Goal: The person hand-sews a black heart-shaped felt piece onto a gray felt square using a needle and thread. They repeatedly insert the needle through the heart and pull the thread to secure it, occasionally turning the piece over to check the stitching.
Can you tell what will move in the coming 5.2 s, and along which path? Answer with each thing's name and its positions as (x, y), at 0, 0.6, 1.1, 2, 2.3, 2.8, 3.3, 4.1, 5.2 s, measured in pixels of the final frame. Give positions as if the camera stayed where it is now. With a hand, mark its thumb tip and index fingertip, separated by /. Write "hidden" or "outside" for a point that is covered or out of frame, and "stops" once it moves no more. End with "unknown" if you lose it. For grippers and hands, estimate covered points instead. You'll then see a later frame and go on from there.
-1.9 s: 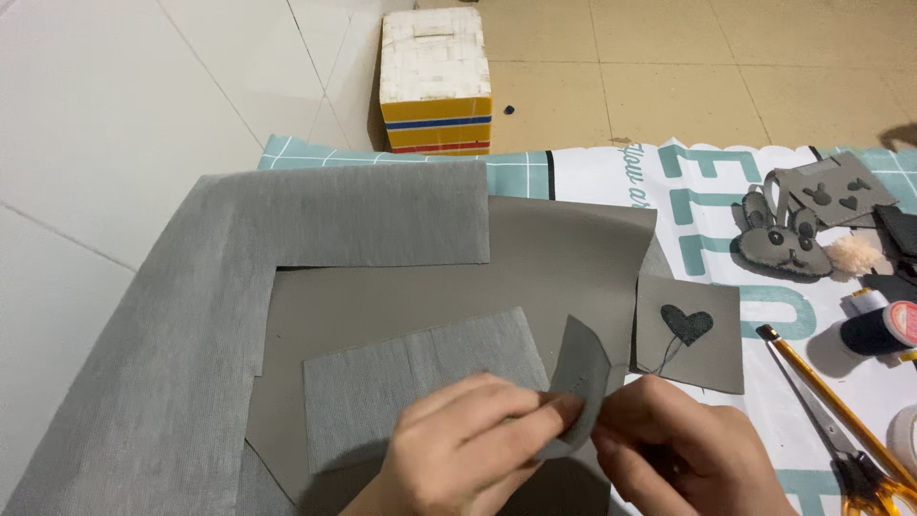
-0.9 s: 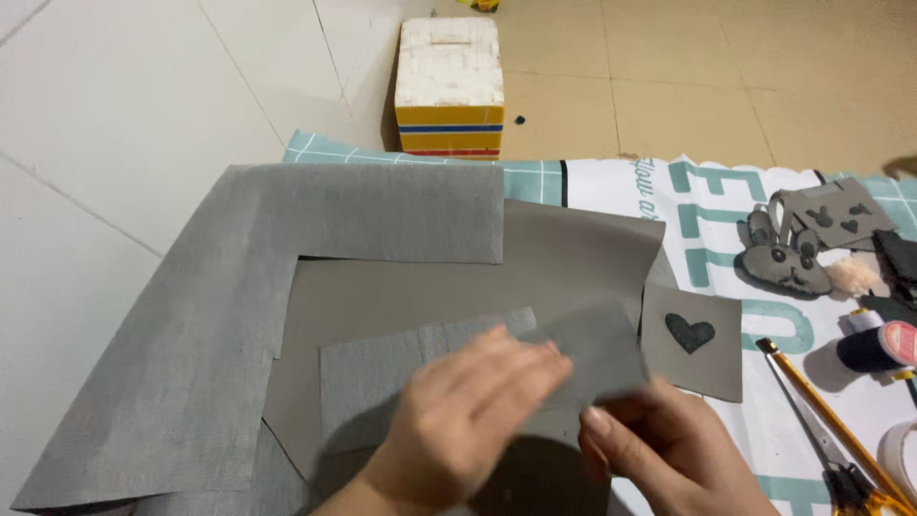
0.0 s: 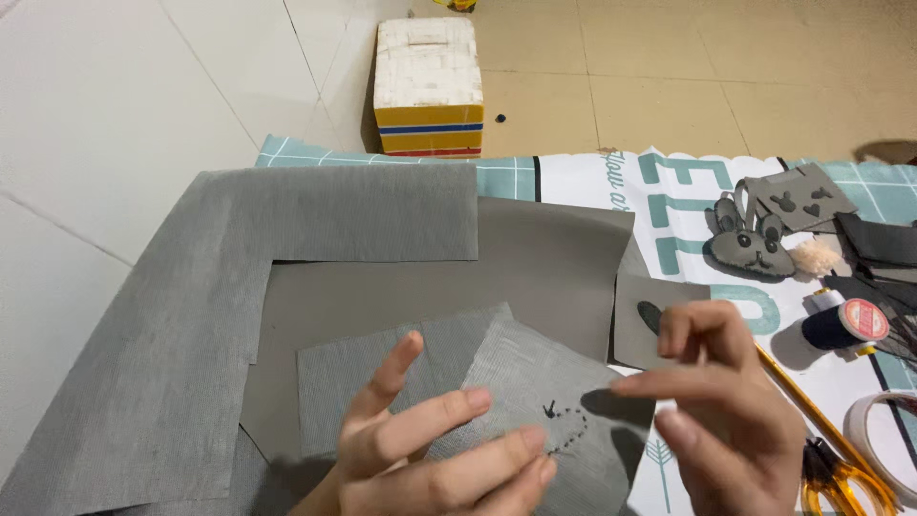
gray felt square with partly sewn black heart: (556, 423) (551, 429) (556, 416) (606, 504) (598, 461) (585, 419) (590, 426) (585, 417) (603, 423)
sewing needle with dark thread: hidden (557, 450) (570, 452) (658, 362) hidden hidden hidden hidden hidden
left hand: (555, 464)/(546, 484) (554, 469)/(550, 488) (576, 464)/(574, 473) (567, 472)/(587, 477) (564, 439)/(571, 427) (551, 392)/(551, 388) (558, 401)/(552, 401) (553, 393)/(554, 393) (552, 408)/(562, 409)
right hand: (663, 416)/(639, 379) (633, 468)/(600, 399) (587, 466)/(584, 438) (660, 341)/(666, 349) (784, 272)/(784, 285) (630, 376)/(605, 339) (610, 415)/(597, 381) (618, 417)/(602, 381) (604, 368)/(605, 336)

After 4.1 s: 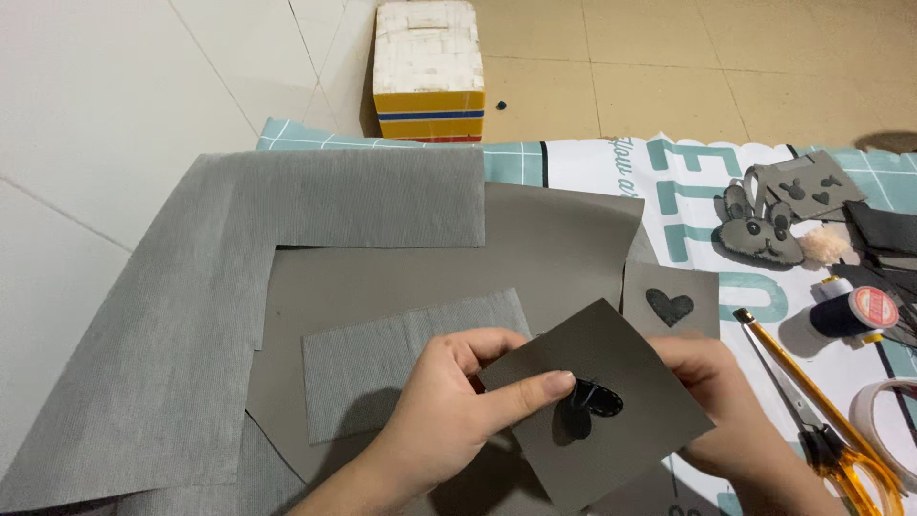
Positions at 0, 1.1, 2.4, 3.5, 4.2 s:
gray felt square with partly sewn black heart: (593, 404) (609, 410) (560, 362) (554, 347) (580, 386)
left hand: (561, 380)/(561, 380) (561, 395)/(570, 395) (553, 376)/(543, 330) (527, 337)/(533, 334) (554, 392)/(556, 369)
right hand: (623, 404)/(607, 369) (609, 355)/(610, 324) (587, 349)/(572, 344) (586, 347)/(571, 336) (674, 321)/(660, 276)

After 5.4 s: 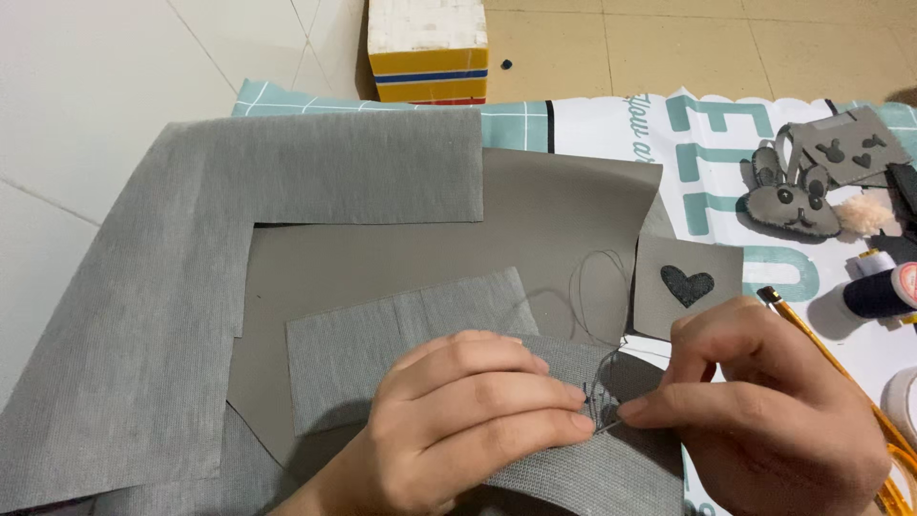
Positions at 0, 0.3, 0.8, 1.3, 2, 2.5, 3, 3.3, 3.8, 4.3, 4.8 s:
gray felt square with partly sewn black heart: (590, 437) (593, 460) (609, 421) (604, 421) (607, 412) (597, 395) (576, 368) (583, 373) (574, 352) (577, 363) (577, 364)
left hand: (568, 463)/(580, 421) (569, 459)/(573, 414) (574, 402)/(574, 399) (571, 401)/(575, 393) (576, 393)/(577, 381) (570, 376)/(573, 374) (550, 352)/(556, 343) (557, 355)/(558, 347) (544, 336)/(554, 325) (554, 347)/(561, 338) (555, 346)/(556, 344)
right hand: (662, 396)/(640, 389) (649, 414)/(643, 396) (623, 409)/(617, 380) (623, 409)/(608, 372) (643, 387)/(628, 341) (622, 371)/(609, 348) (590, 388)/(594, 334) (582, 386)/(595, 326) (591, 375)/(597, 361) (601, 378)/(602, 343) (592, 376)/(593, 329)

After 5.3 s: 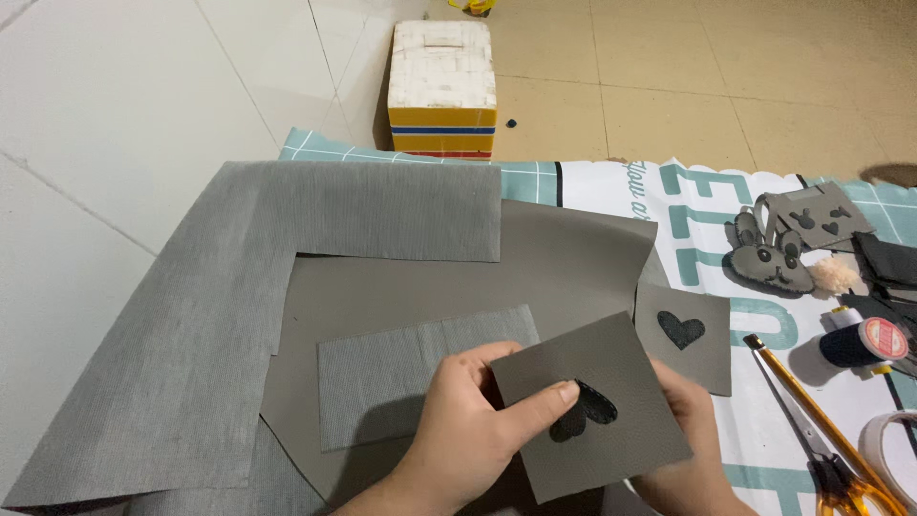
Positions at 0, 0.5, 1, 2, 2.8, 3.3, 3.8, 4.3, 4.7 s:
gray felt square with partly sewn black heart: (589, 407) (556, 396) (568, 402) (558, 366) (572, 372) (572, 391) (573, 400) stops
sewing needle with dark thread: hidden (567, 370) (581, 381) hidden (655, 403) (594, 388) stops
left hand: (567, 389)/(564, 390) (560, 383)/(550, 391) (569, 390)/(559, 395) (555, 356)/(547, 352) (560, 360)/(555, 363) (566, 384)/(566, 378) (566, 394)/(569, 388) (566, 396)/(562, 401) (568, 400)/(561, 408)
right hand: (587, 416)/(594, 360) (585, 385)/(586, 367) (598, 388)/(603, 383) outside (700, 374)/(694, 364) (616, 422)/(626, 417) stops

